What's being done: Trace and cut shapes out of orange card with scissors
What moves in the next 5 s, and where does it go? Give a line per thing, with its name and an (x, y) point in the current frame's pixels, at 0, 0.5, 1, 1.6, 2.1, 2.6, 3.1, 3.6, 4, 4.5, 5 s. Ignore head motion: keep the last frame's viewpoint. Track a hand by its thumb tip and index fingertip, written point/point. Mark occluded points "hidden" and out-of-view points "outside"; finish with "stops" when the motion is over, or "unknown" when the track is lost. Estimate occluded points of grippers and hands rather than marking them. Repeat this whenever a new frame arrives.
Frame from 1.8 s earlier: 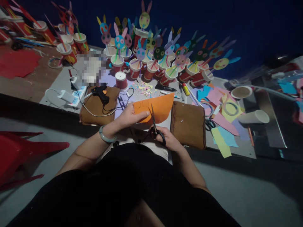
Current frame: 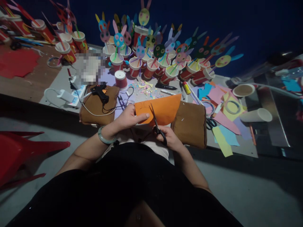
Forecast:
black-handled scissors: (157, 127) (157, 126) (158, 125) (158, 124) (158, 124) (158, 124) (158, 124) (158, 124) (159, 123) stops
right hand: (155, 137)/(157, 136) (156, 136)/(157, 136) (157, 136)/(156, 135) (157, 135)/(157, 135) (156, 136)/(158, 135) (156, 135)/(158, 135) (156, 135)/(159, 136) (154, 135)/(158, 136) (157, 134)/(159, 134) (157, 132)/(162, 132) (159, 133)/(163, 132)

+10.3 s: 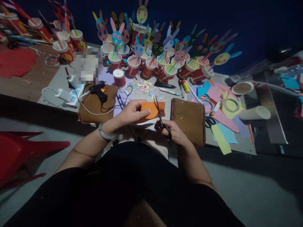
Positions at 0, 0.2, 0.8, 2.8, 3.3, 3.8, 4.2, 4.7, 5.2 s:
black-handled scissors: (160, 119) (160, 119) (161, 118) (160, 118) (163, 107) (167, 93) (167, 92) (166, 94) (166, 95)
orange card sheet: (153, 110) (153, 111) (153, 110) (153, 105) (156, 96) (159, 86) (159, 88) stops
left hand: (154, 112)/(145, 113) (154, 112)/(144, 114) (155, 110)/(151, 111) (156, 109)/(156, 110) (161, 99)/(158, 99) (162, 86)/(160, 88) (162, 85)/(161, 87) (160, 88)/(158, 89) (161, 88)/(159, 90)
right hand: (161, 131)/(161, 132) (161, 132)/(162, 132) (161, 132)/(161, 132) (161, 128)/(159, 131) (163, 112)/(161, 118) (170, 95)/(165, 105) (170, 94)/(164, 104) (169, 96)/(163, 104) (167, 97)/(164, 105)

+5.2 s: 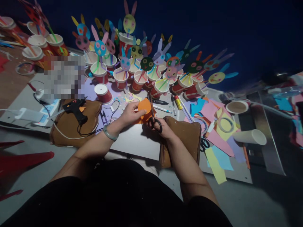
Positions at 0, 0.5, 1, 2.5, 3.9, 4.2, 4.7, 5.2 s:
right hand: (153, 122)/(151, 127) (154, 125)/(152, 128) (155, 127)/(154, 129) (153, 128)/(155, 129) stops

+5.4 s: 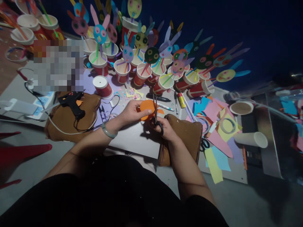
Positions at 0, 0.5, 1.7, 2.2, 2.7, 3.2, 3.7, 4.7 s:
black-handled scissors: (156, 117) (156, 117) (156, 117) (156, 117) (156, 117) (156, 117) (155, 117) (145, 111)
orange card sheet: (150, 110) (150, 111) (150, 111) (150, 111) (149, 111) (149, 112) (149, 112) (138, 109)
left hand: (155, 111)/(152, 112) (155, 111)/(151, 111) (153, 111)/(150, 112) (153, 110)/(148, 113) (153, 110)/(148, 112) (151, 111)/(146, 112) (148, 111)/(145, 111) (116, 108)/(109, 101)
right hand: (153, 127)/(154, 127) (153, 127)/(154, 127) (154, 128)/(154, 127) (154, 128)/(154, 128) (153, 128)/(154, 128) (153, 128)/(154, 128) (153, 129)/(154, 129) (147, 118)/(149, 114)

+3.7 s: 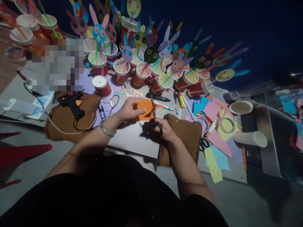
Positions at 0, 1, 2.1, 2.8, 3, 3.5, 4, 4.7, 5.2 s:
black-handled scissors: (155, 117) (144, 111) (144, 113) (146, 111) (146, 110) (160, 109) (165, 111) (169, 113) (178, 111)
orange card sheet: (148, 112) (138, 109) (138, 109) (138, 109) (138, 109) (140, 110) (145, 109) (143, 120) (151, 113)
round orange card cutout: hidden (107, 101) hidden (115, 133) stops
small white tape roll: hidden (110, 131) hidden (113, 119) (115, 126) stops
left hand: (148, 110)/(145, 111) (115, 107)/(108, 101) (123, 121)/(123, 114) (114, 121)/(112, 120) (116, 128)/(113, 127) (132, 107)/(132, 99) (135, 107)/(136, 106) (138, 100)/(139, 94) (149, 119)/(146, 109)
right hand: (152, 128)/(153, 129) (146, 118)/(149, 114) (145, 118)/(148, 116) (146, 117)/(150, 116) (147, 117)/(150, 116) (152, 111)/(158, 113) (158, 109)/(158, 105) (158, 113)/(162, 116) (167, 109)/(171, 114)

